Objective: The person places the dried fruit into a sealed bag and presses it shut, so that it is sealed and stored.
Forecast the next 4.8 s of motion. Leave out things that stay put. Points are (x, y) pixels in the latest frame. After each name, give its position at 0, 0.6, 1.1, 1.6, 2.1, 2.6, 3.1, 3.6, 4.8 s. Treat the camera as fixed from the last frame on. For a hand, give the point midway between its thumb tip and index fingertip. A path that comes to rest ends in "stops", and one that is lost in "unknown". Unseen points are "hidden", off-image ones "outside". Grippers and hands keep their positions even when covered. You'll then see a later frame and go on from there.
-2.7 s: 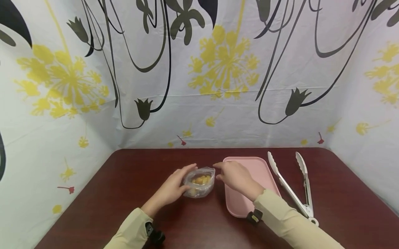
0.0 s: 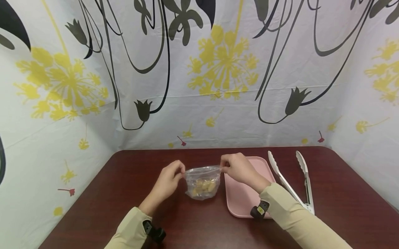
clear zip bag of yellow dried fruit: (203, 183) (203, 182) (205, 179) (206, 180) (205, 179) (206, 174) (208, 171) (208, 168) (206, 174)
left hand: (187, 173) (187, 170) (188, 168) (189, 168) (189, 176) (199, 186) (198, 183) (197, 186) (197, 179)
right hand: (225, 170) (224, 170) (223, 166) (220, 167) (217, 164) (219, 160) (224, 154) (228, 150) (219, 156)

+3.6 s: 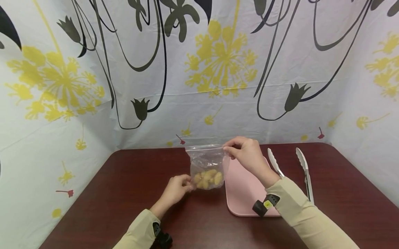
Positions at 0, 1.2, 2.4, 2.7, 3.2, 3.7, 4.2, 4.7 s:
clear zip bag of yellow dried fruit: (206, 167) (205, 173) (204, 171) (204, 164) (206, 159) (205, 159) (205, 161) (193, 158)
left hand: (197, 186) (196, 179) (194, 158) (192, 152) (194, 146) (192, 144) (190, 146) (185, 143)
right hand: (227, 149) (217, 155) (224, 152) (227, 159) (221, 177) (220, 177) (225, 182) (221, 182)

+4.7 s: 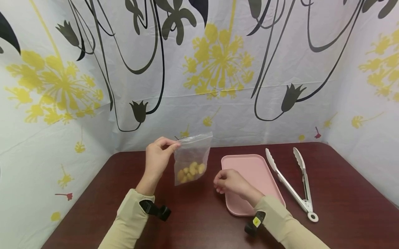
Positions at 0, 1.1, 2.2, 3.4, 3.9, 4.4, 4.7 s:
clear zip bag of yellow dried fruit: (191, 159) (198, 161) (198, 161) (203, 169) (201, 173) (199, 177) (199, 177)
left hand: (184, 144) (186, 144) (185, 142) (188, 152) (191, 155) (189, 159) (187, 163)
right hand: (219, 183) (215, 184) (220, 187) (226, 192) (225, 176) (222, 160) (220, 159)

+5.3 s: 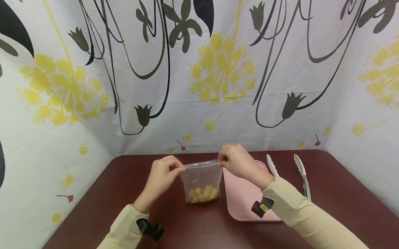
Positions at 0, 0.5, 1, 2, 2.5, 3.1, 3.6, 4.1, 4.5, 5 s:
left hand: (189, 170) (190, 169) (194, 168) (195, 166) (200, 167) stops
right hand: (222, 164) (220, 165) (216, 164) (213, 165) (211, 164) stops

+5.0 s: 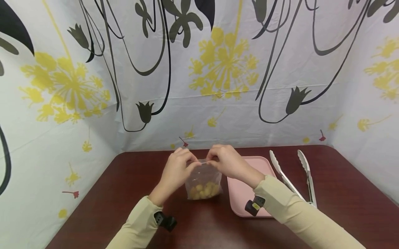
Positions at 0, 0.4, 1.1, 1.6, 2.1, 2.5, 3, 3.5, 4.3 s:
left hand: (203, 165) (195, 167) (191, 164) (191, 162) (203, 189) (205, 190) (202, 190) stops
right hand: (211, 164) (214, 164) (217, 163) (218, 166) (217, 162) (220, 157) (224, 156) (222, 159) (223, 164)

